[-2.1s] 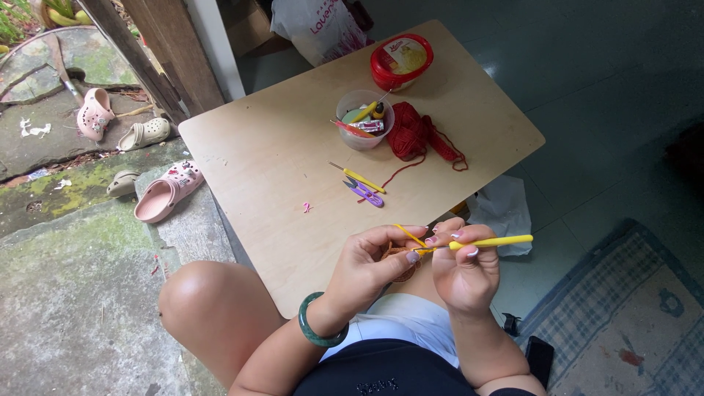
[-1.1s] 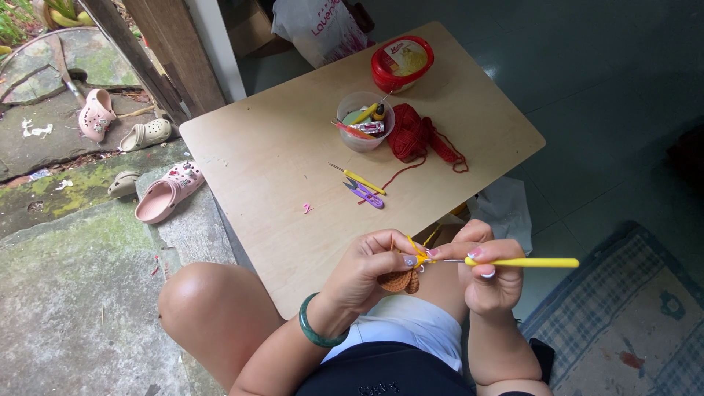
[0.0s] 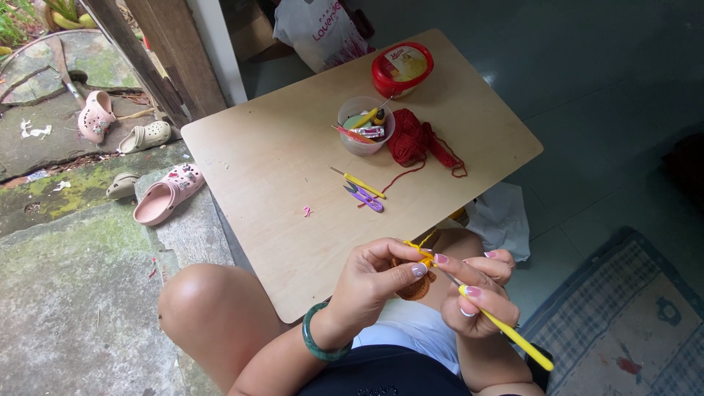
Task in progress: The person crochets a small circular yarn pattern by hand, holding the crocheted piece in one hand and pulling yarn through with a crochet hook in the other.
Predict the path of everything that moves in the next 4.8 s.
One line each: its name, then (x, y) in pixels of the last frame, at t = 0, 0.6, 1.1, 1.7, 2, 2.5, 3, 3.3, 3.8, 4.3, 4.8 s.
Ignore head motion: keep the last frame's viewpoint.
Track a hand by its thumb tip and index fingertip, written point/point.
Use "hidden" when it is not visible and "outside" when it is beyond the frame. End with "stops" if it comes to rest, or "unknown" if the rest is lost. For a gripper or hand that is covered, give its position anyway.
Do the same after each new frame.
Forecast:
yellow-handled crochet hook: (493, 319) (493, 317) (488, 315) (468, 316) (488, 306) (496, 290) (496, 284) (489, 260) (481, 253) (476, 248) (469, 242)
brown and yellow crocheted circle: (415, 282) (424, 286) (430, 286) (429, 286) (420, 291) (405, 290) (401, 284) (401, 280) (406, 257) stops
left hand: (419, 272)/(421, 259) (422, 275)/(424, 259) (426, 282)/(429, 240) (425, 281)/(432, 240) (418, 280)/(425, 237) (404, 276)/(420, 237) (399, 272)/(419, 235) (403, 265)/(421, 237) (423, 263)/(418, 243) (422, 259)/(421, 250) (418, 255)/(414, 251)
right hand: (465, 300)/(474, 296) (471, 300)/(475, 296) (460, 293)/(468, 292) (446, 294)/(445, 293) (466, 301)/(464, 294) (480, 290)/(473, 281) (477, 282)/(473, 271) (476, 264)/(470, 253) (469, 255)/(463, 246) (469, 251)/(461, 243) (461, 244)/(452, 235)

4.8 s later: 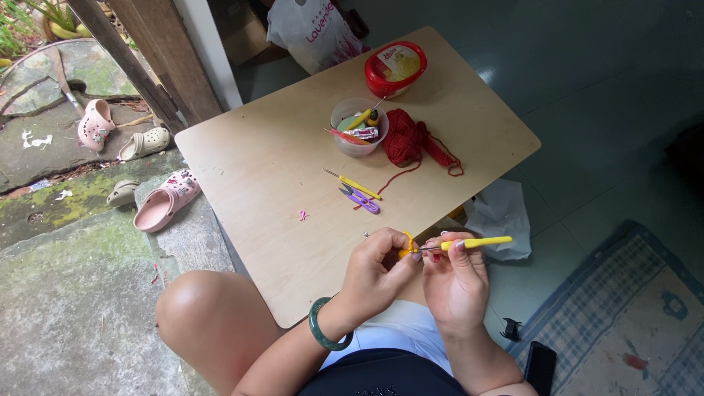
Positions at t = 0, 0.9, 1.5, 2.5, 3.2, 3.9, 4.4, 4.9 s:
yellow-handled crochet hook: (465, 243) (476, 257) (485, 266) (483, 260) (477, 249) (468, 274) (479, 263) (455, 276)
brown and yellow crocheted circle: (400, 257) (404, 276) (399, 289) (396, 296) (398, 297) (403, 261) (414, 271) (425, 264)
left hand: (414, 257)/(410, 253) (420, 267)/(415, 264) (413, 280)/(413, 276) (413, 290)/(415, 284) (415, 295)/(418, 286) (423, 275)/(421, 260) (428, 284)/(427, 236) (420, 265)/(430, 242)
right hand: (457, 245)/(448, 237) (459, 259)/(457, 251) (465, 270)/(465, 264) (476, 267)/(462, 262) (474, 254)/(460, 253) (443, 271)/(441, 266) (463, 263)/(459, 259) (430, 248)/(443, 253)

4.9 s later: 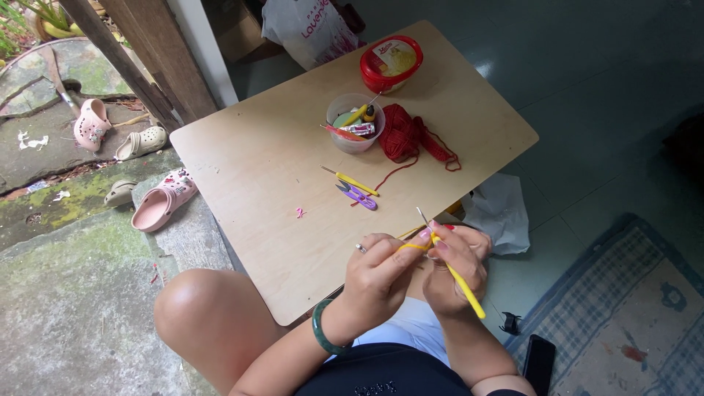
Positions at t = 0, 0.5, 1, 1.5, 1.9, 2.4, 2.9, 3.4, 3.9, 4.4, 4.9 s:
yellow-handled crochet hook: (453, 271) (467, 238) (461, 227) (445, 222) (415, 209) (404, 207) (404, 208) (417, 209) (415, 212) (413, 214) (418, 217)
brown and yellow crocheted circle: (422, 259) (416, 250) (412, 238) (395, 235) (376, 231) (362, 232) (364, 237) (367, 229) (368, 235) (362, 251) (370, 253)
left hand: (417, 260)/(427, 237) (428, 261)/(415, 218) (418, 245)/(405, 202) (392, 241)/(384, 198) (376, 238)/(359, 193) (356, 234)/(343, 198) (354, 241)/(350, 219) (365, 241)/(345, 197) (363, 249)/(346, 194) (358, 247)/(349, 194) (369, 251)/(356, 191)
right hand: (427, 243)/(441, 248) (467, 242)/(458, 236) (457, 232)/(452, 226) (437, 225)/(432, 219) (405, 213)/(399, 208) (397, 211)/(389, 206) (399, 212)/(390, 207) (412, 209)/(404, 202) (409, 213)/(400, 206) (407, 216)/(401, 211) (411, 219)/(406, 214)

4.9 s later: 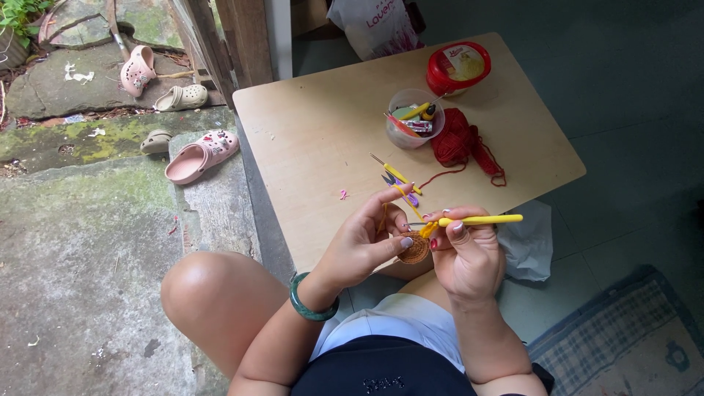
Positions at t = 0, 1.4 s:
yellow-handled crochet hook: (466, 221) (489, 236)
left hand: (412, 246)/(410, 185) (410, 247)/(414, 202)
right hand: (459, 223)/(454, 217) (472, 246)/(464, 241)

